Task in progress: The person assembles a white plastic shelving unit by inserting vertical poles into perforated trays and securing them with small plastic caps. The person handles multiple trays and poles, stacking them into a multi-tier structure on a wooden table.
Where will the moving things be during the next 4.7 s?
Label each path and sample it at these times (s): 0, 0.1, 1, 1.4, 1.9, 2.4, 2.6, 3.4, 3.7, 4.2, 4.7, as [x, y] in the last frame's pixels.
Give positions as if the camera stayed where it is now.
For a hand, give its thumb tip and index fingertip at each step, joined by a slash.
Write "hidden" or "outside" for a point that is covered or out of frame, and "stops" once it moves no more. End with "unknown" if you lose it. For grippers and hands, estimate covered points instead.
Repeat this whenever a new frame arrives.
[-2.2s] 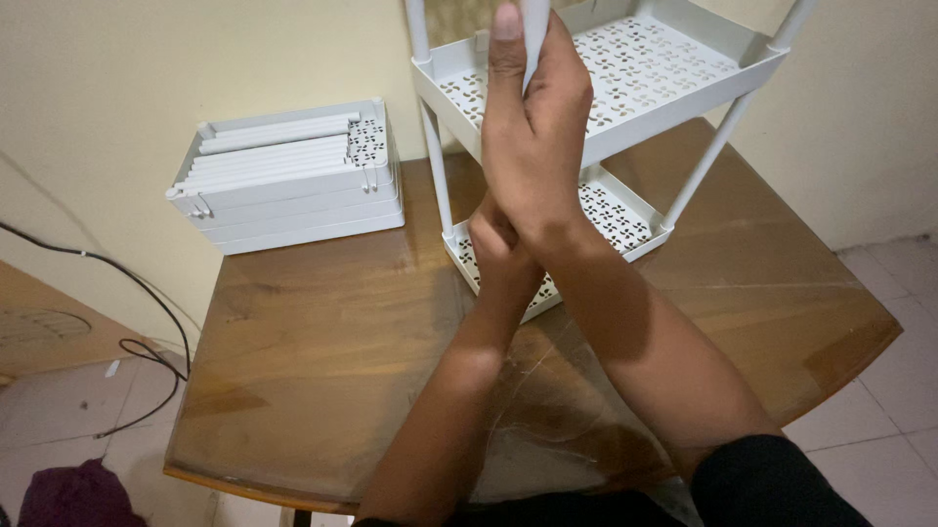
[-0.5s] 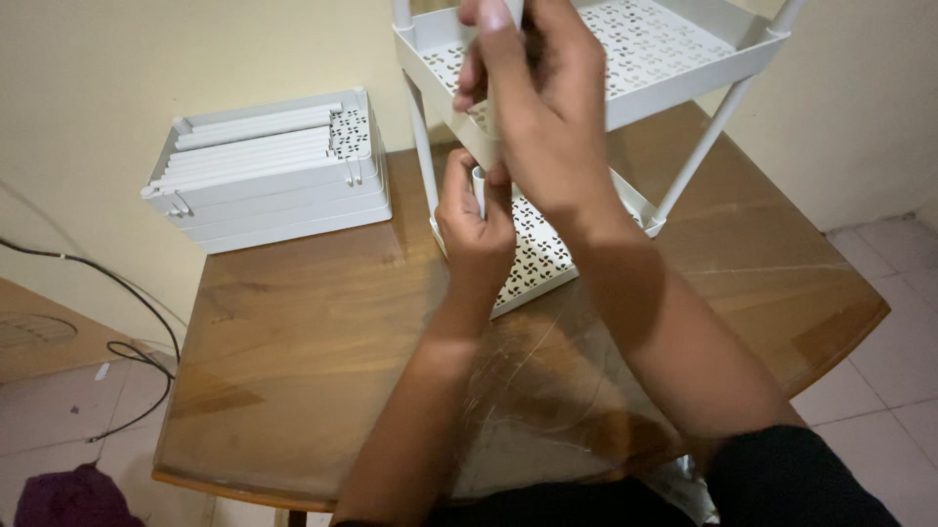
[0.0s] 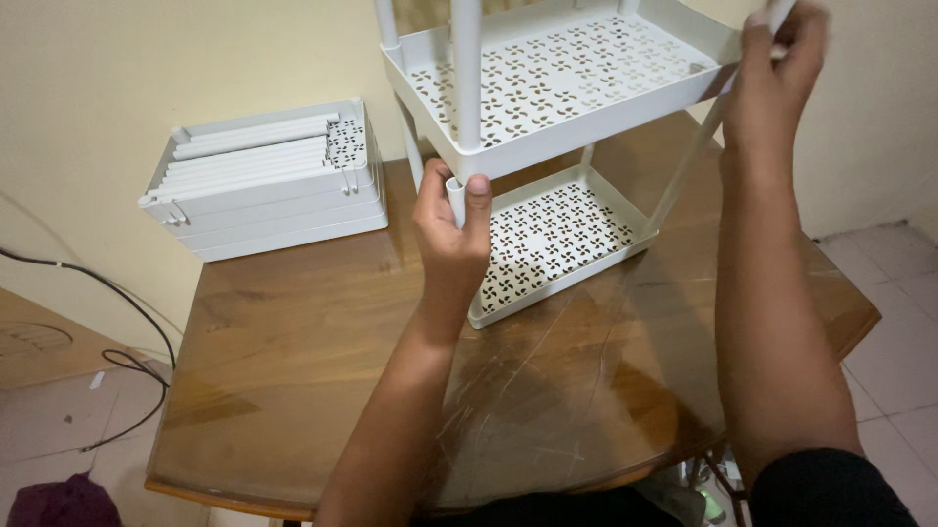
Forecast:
white perforated tray with four poles: [545, 242] [544, 241] [548, 251] [543, 239] [506, 212] [476, 217] [470, 218] [486, 249] [483, 251] [508, 267] [520, 274]
white multi-tier shelf section: [557, 81] [558, 80] [589, 85] [583, 70] [553, 64] [525, 77] [512, 71] [548, 90] [545, 93] [563, 93] [568, 96]
left hand: [481, 175]/[479, 177] [482, 176]/[482, 173] [329, 226]/[385, 162] [453, 216]/[447, 169] [573, 243]/[578, 215] [539, 197]/[550, 178] [537, 191]/[550, 177] [498, 197]/[501, 173] [498, 193]/[501, 171] [503, 206]/[517, 182] [503, 201]/[521, 190]
right hand: [763, 33]/[798, 2] [748, 31]/[754, 23] [780, 86]/[801, 95] [704, 96]/[745, 116] [628, 114]/[658, 126] [534, 131]/[557, 152] [505, 85]/[525, 98] [435, 22]/[421, 36] [430, 26]/[419, 25] [452, 18]/[440, 37] [462, 26]/[433, 47]

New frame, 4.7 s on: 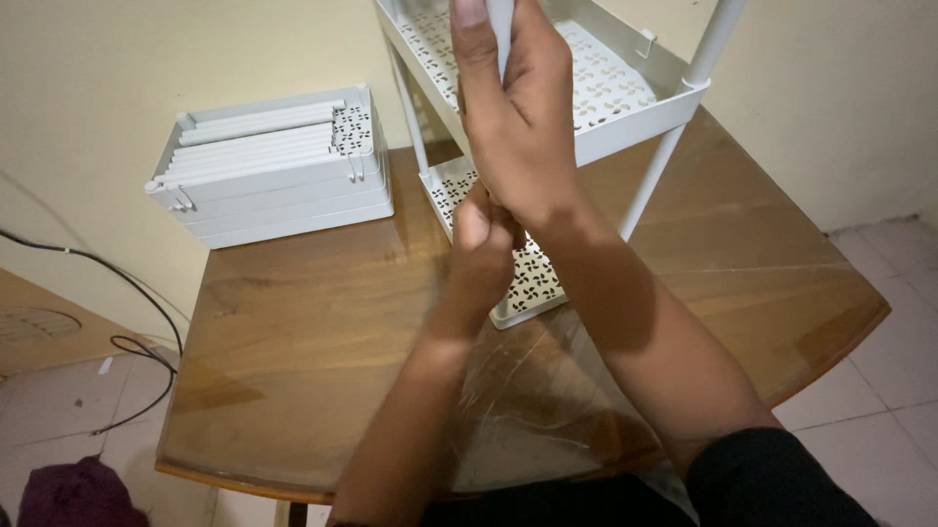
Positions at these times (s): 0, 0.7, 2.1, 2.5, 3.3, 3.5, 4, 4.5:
white perforated tray with four poles: [528, 263] [526, 270] [537, 237] [519, 219] [505, 221] stops
white multi-tier shelf section: [579, 81] [571, 83] [520, 52] [599, 29] [735, 39] [726, 88] [721, 131] [720, 138]
left hand: [511, 190]/[530, 179] [517, 186]/[529, 184] [534, 272]/[533, 295] [486, 235]/[496, 266] [462, 231]/[475, 270] [462, 231]/[475, 268] [465, 236]/[478, 271] [458, 246]/[476, 278]
right hand: [473, 8]/[443, 31] [452, 7]/[445, 22] outside/[616, 15] outside outside/[856, 46] [837, 42]/[797, 102] [746, 144]/[723, 175] [720, 160]/[706, 187]

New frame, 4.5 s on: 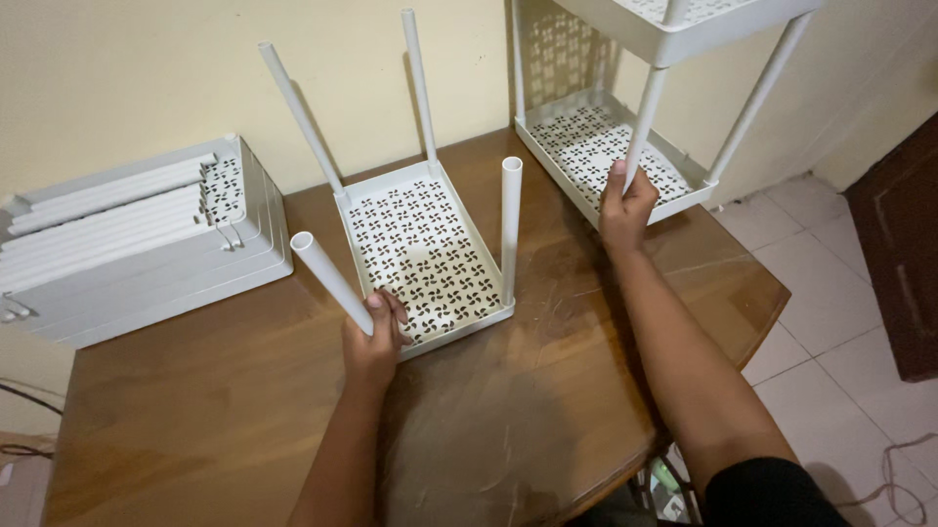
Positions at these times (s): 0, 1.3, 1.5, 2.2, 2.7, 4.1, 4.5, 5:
white perforated tray with four poles: [421, 256] [419, 257] [412, 257] [407, 246] [402, 245] [446, 251] [437, 255] [413, 268]
left hand: [373, 293]/[401, 320] [383, 286]/[395, 304] [367, 283]/[358, 284] [466, 308]/[460, 291] [466, 311]/[464, 291] [417, 305]/[423, 291] [401, 293]/[403, 281] [298, 280]/[371, 285]
right hand: [619, 165]/[612, 191] [596, 201]/[590, 197] [505, 252]/[490, 246] [464, 235]/[472, 277] [463, 236]/[472, 270] [464, 346]/[438, 304] [449, 333]/[445, 312] [409, 342]/[411, 328]

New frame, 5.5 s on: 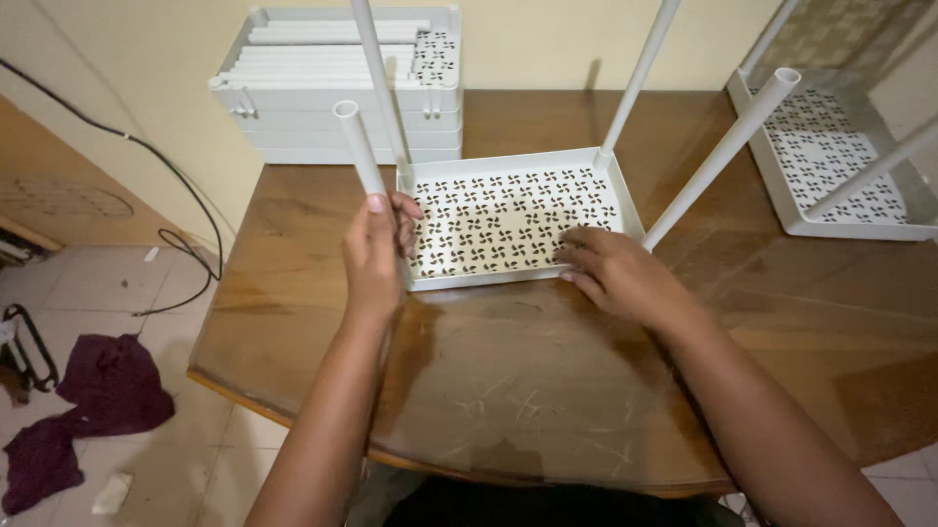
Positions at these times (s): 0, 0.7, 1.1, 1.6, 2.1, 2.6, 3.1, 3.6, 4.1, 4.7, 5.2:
white perforated tray with four poles: [510, 220] [396, 231] [339, 220] [323, 208] [312, 200] [351, 213] stops
white multi-tier shelf section: [835, 151] [835, 151] [835, 151] [835, 151] [835, 151] [835, 151] [835, 151] [876, 109] [823, 123] [776, 133] [718, 131]
left hand: [374, 199]/[415, 216] [269, 243]/[184, 203] [282, 254]/[293, 232] [303, 265]/[310, 242] [326, 271]/[327, 241] [436, 312]/[453, 285] [559, 300]/[574, 285] [651, 268]/[647, 279] [614, 247]/[605, 261] [614, 245]/[617, 204] [622, 239]/[623, 187]
right hand: [566, 275]/[560, 254] [437, 304]/[434, 282] [370, 290]/[368, 276] [353, 272]/[351, 260] [346, 263]/[333, 235] [559, 236]/[553, 229] [865, 148]/[929, 132] [761, 154]/[749, 177] [663, 174]/[660, 211] [622, 196]/[601, 221] [572, 239]/[560, 234]

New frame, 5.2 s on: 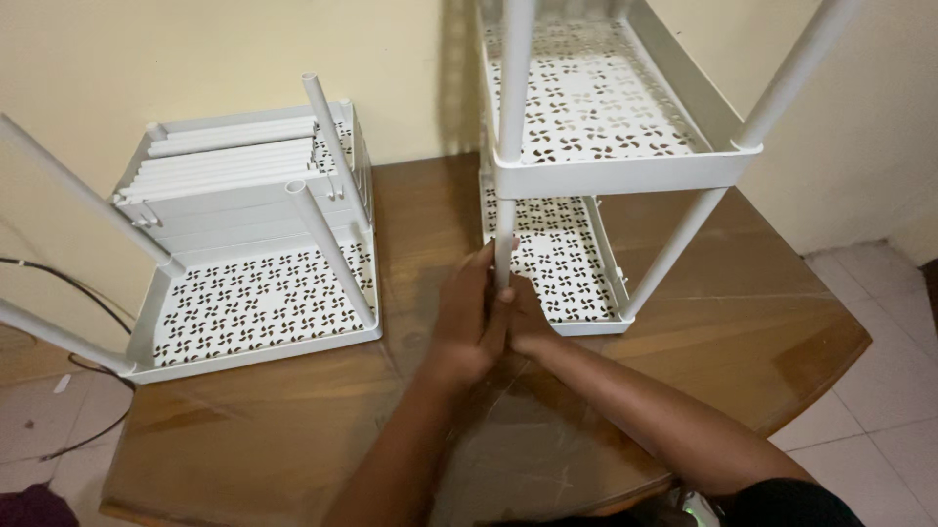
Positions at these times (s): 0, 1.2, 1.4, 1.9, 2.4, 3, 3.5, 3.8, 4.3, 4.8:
white multi-tier shelf section: [586, 179] [576, 174] [575, 175] [559, 169] [553, 175] [550, 177] [556, 177] [554, 175] [568, 176] [577, 172]
left hand: [508, 287]/[501, 243] [517, 215]/[541, 210] [517, 216]/[539, 207] [485, 198]/[508, 168] [473, 199]/[495, 180] [471, 198]/[496, 188] [472, 200]/[496, 190] [474, 199]/[498, 191] [493, 197]/[514, 215] [514, 200]/[535, 212]
right hand: [481, 291]/[472, 288] [562, 183]/[498, 194] [556, 182]/[477, 189] [522, 177]/[452, 183] [505, 183]/[444, 193] [500, 189]/[440, 188] [502, 191]/[444, 184] [502, 189]/[443, 186] [552, 166]/[472, 172] [556, 152]/[465, 167]

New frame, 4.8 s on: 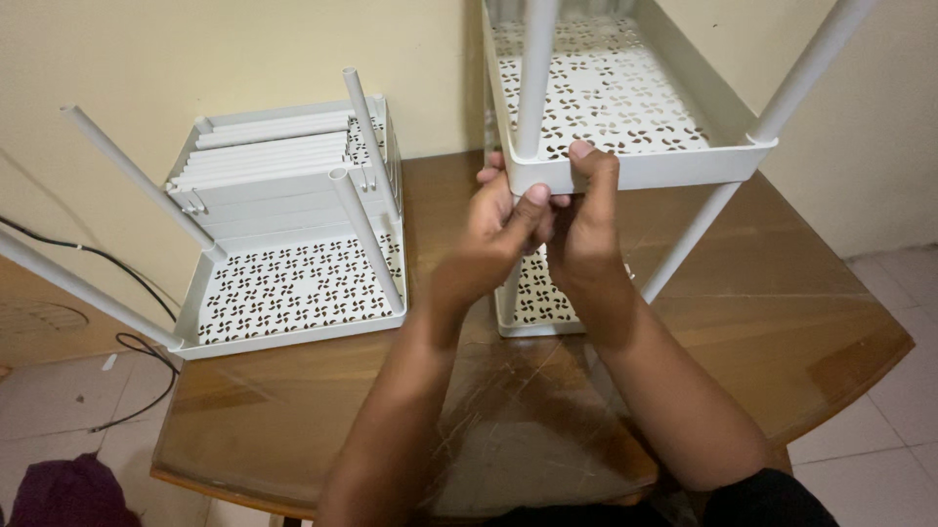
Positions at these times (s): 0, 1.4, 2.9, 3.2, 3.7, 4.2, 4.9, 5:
white multi-tier shelf section: [608, 164] [592, 161] [549, 150] [554, 148] [557, 150] [553, 146] [605, 157] [602, 152]
left hand: [546, 188]/[565, 202] [511, 179]/[538, 184] [591, 178]/[611, 139] [610, 178]/[623, 140] [601, 176]/[625, 140] [630, 199]/[593, 150] [541, 187]/[516, 148] [541, 181]/[513, 137]
right hand: [590, 140]/[498, 154] [522, 181]/[485, 193] [620, 184]/[597, 194] [623, 186]/[600, 193] [620, 184]/[603, 183] [683, 196]/[622, 206] [759, 107]/[772, 86] [766, 107]/[771, 93]

